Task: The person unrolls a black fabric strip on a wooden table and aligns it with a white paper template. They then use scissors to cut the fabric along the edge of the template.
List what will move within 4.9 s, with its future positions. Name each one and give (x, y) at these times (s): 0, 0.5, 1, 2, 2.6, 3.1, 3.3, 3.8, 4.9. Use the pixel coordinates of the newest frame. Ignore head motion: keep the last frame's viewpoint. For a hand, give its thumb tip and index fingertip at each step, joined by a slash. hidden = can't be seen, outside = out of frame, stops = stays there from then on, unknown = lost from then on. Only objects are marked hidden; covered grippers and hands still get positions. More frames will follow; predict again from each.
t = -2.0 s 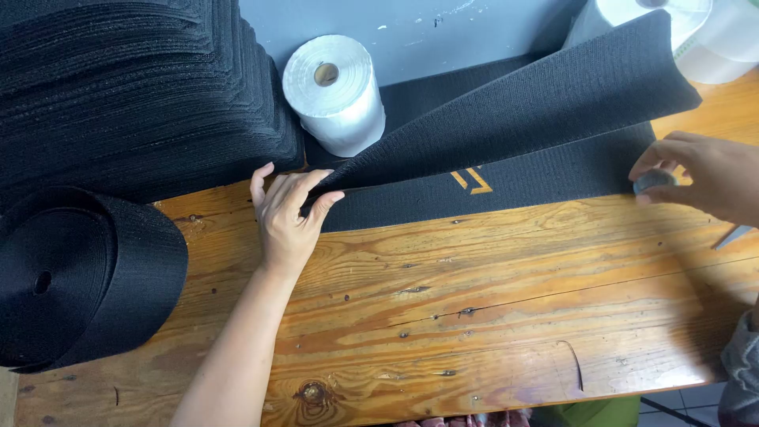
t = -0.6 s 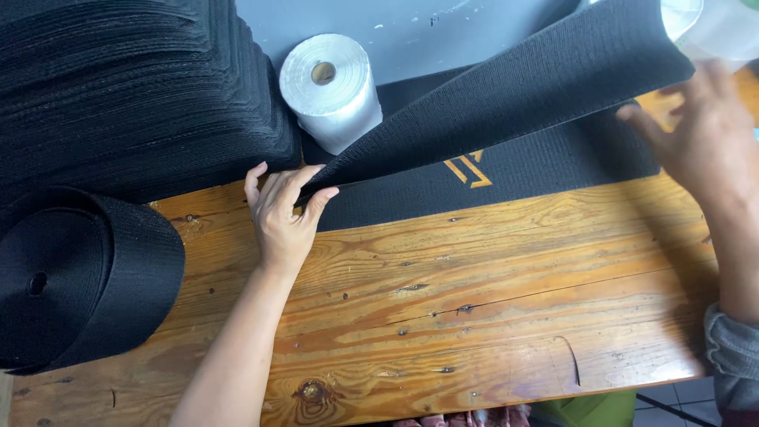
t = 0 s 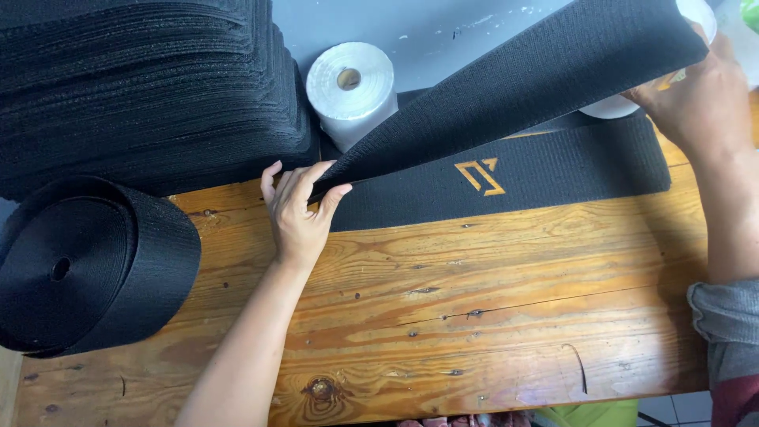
plain black fabric strip: (516, 85) (500, 61) (506, 71) (526, 86) (515, 99) (516, 89) (517, 78) (508, 65) (505, 77)
smaller white plastic roll: (352, 93) (352, 93) (352, 93) (352, 93) (352, 93) (352, 93) (352, 93) (352, 93) (385, 86)
larger white plastic roll: (658, 65) (650, 86) (523, 265) (511, 268) stops
left hand: (350, 184)/(332, 166) (339, 178)/(319, 162) (344, 179)/(323, 162) (423, 135)/(402, 84) (461, 141)/(456, 89) (349, 83)/(349, 24) (365, 74)/(355, 26) (400, 127)/(355, 49) (414, 99)/(335, 36)
right hand: (622, 82)/(671, 30) (654, 139)/(690, 62) (563, 313)/(531, 271) (620, 115)/(615, 79) (529, 125)/(523, 89) (536, 103)/(525, 82) (548, 87)/(537, 70) (556, 86)/(547, 68) (532, 102)/(526, 82)

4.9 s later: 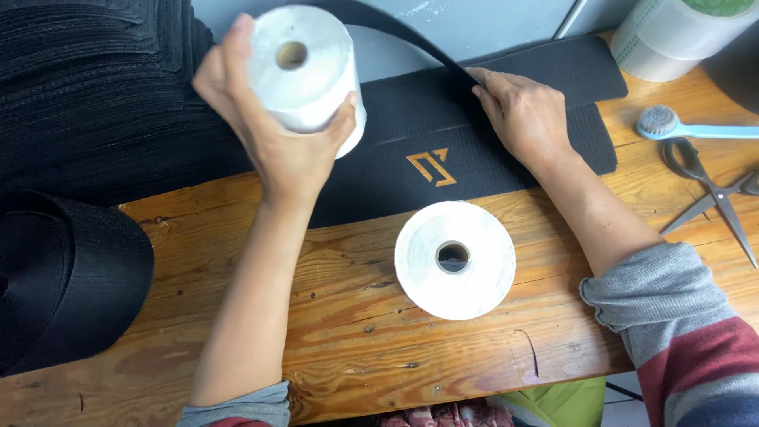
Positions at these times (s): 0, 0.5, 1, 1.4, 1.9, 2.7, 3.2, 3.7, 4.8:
plain black fabric strip: (451, 65) (436, 90) (437, 88) (436, 90) (431, 90) (429, 95) stops
smaller white plastic roll: (306, 81) (335, 134) (335, 159) (302, 228) (303, 224) (305, 223) (306, 223) (308, 222) (307, 181)
left hand: (346, 93)/(237, 30) (353, 131)/(286, 62) (363, 190)/(293, 127) (325, 279)/(261, 210) (324, 279)/(269, 205) (326, 277)/(271, 205) (325, 276)/(271, 205) (327, 273)/(271, 202) (346, 244)/(253, 176)
right hand: (480, 89)/(473, 69) (456, 100)/(443, 86) (455, 106)/(442, 87) (458, 107)/(437, 81) (446, 106)/(428, 90) (435, 112)/(418, 99) (428, 115)/(413, 102) (409, 132)/(414, 93) (443, 140)/(444, 121)

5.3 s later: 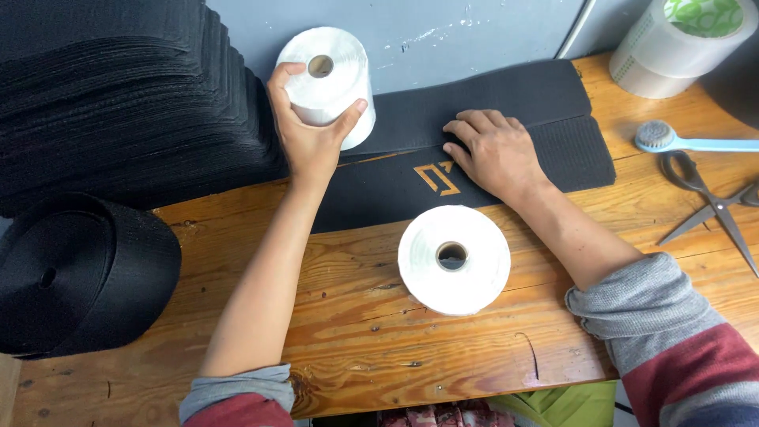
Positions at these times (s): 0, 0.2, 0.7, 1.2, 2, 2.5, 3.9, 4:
black logo strip with white paper backing: (446, 178) (446, 178) (446, 178) (449, 181) (449, 190) (460, 202) (456, 208) (455, 208)
smaller white plastic roll: (327, 85) (333, 99) stops
larger white plastic roll: (453, 259) (453, 259) (453, 259) (453, 259) (493, 214) (550, 54) (538, 65) (538, 65)
left hand: (361, 103)/(303, 71) (365, 119)/(311, 90) (357, 164)/(294, 118) (366, 214)/(351, 179) (378, 233)/(360, 183) (387, 246)/(368, 192) (380, 255)/(375, 196) (381, 255)/(375, 197)
right hand: (447, 145)/(449, 127) (451, 139)/(457, 125) (454, 135)/(458, 114) (505, 333)/(451, 266) (520, 286)/(510, 211) (537, 68)/(568, 35) (441, 225)/(437, 186) (441, 228)/(436, 186)

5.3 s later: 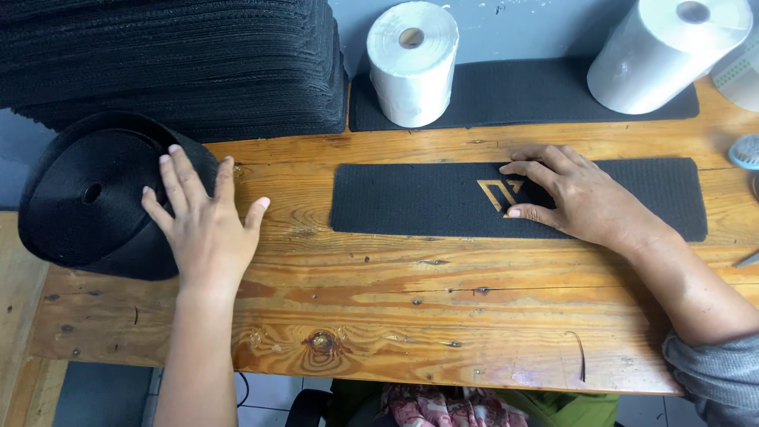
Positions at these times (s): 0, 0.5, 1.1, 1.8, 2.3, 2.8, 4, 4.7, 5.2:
black logo strip with white paper backing: (514, 198) (513, 199) (525, 200) (542, 185) (537, 176) (516, 162) (464, 142) (454, 123) (453, 124)
black fabric roll: (107, 195) (115, 198) (123, 199) (172, 180) (188, 174) (183, 177) (188, 172) (169, 175) (168, 174)
left hand: (265, 204)/(226, 161) (269, 204)/(258, 147) (287, 186)/(304, 142) (456, 176)/(431, 173) (451, 181)/(432, 179) (436, 173)/(413, 170) (331, 160)/(316, 140) (280, 137)/(276, 136) (295, 148)/(275, 144)
right hand: (512, 216)/(504, 171) (512, 217)/(504, 170) (516, 219)/(515, 154) (547, 174)/(552, 170) (542, 223)/(532, 180) (542, 176)/(570, 182) (612, 157)/(616, 146) (631, 145)/(647, 137) (625, 151)/(652, 139)

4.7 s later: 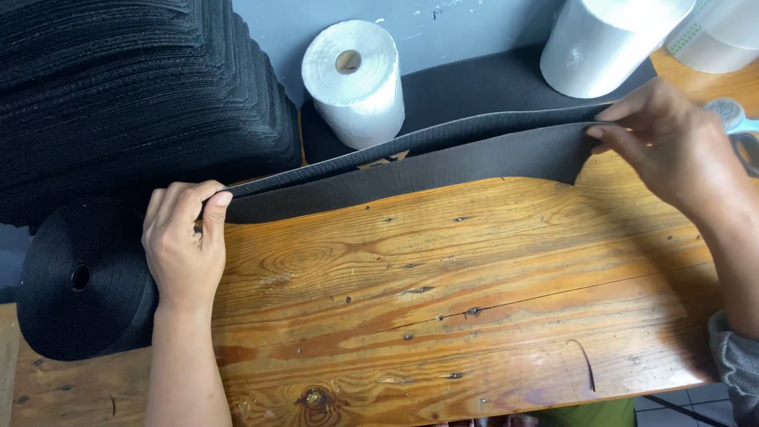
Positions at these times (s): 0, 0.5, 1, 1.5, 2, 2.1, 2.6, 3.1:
black logo strip with white paper backing: (409, 144) (410, 143) (403, 148) (405, 130) (404, 139) (408, 134) (473, 135) (476, 116)
black fabric roll: (88, 279) (87, 278) (87, 279) (84, 280) (84, 280) (86, 278) (104, 268) (109, 264)
left hand: (225, 192)/(222, 190) (246, 198)/(224, 198) (199, 185)/(210, 185) (223, 193)/(215, 187) (224, 192)/(218, 187) (231, 193)/(226, 190) (269, 200)/(263, 182) (260, 198)/(259, 183)
right hand: (596, 133)/(611, 123) (592, 139)/(617, 123) (606, 137)/(623, 130) (601, 130)/(622, 97) (598, 129)/(604, 118) (605, 122)/(601, 119) unknown

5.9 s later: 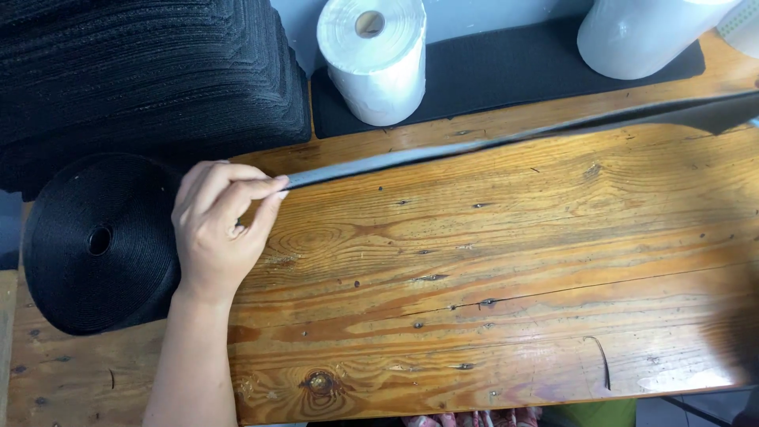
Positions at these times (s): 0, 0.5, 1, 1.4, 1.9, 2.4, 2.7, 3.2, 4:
black logo strip with white paper backing: (504, 139) (513, 187) (505, 183) (504, 185) (504, 186) (509, 181) (522, 191) (536, 193) (536, 193)
black fabric roll: (104, 242) (122, 244) (118, 256) (118, 256) (118, 256) (118, 256) (118, 256) (118, 256) (58, 258)
left hand: (280, 182)/(280, 188) (307, 246)/(310, 242) (331, 251)/(316, 233) (333, 241)/(338, 195) (333, 240)/(338, 194) (339, 233)/(343, 191) (355, 236)/(360, 195) (256, 215)/(236, 164) (112, 348)/(93, 262)

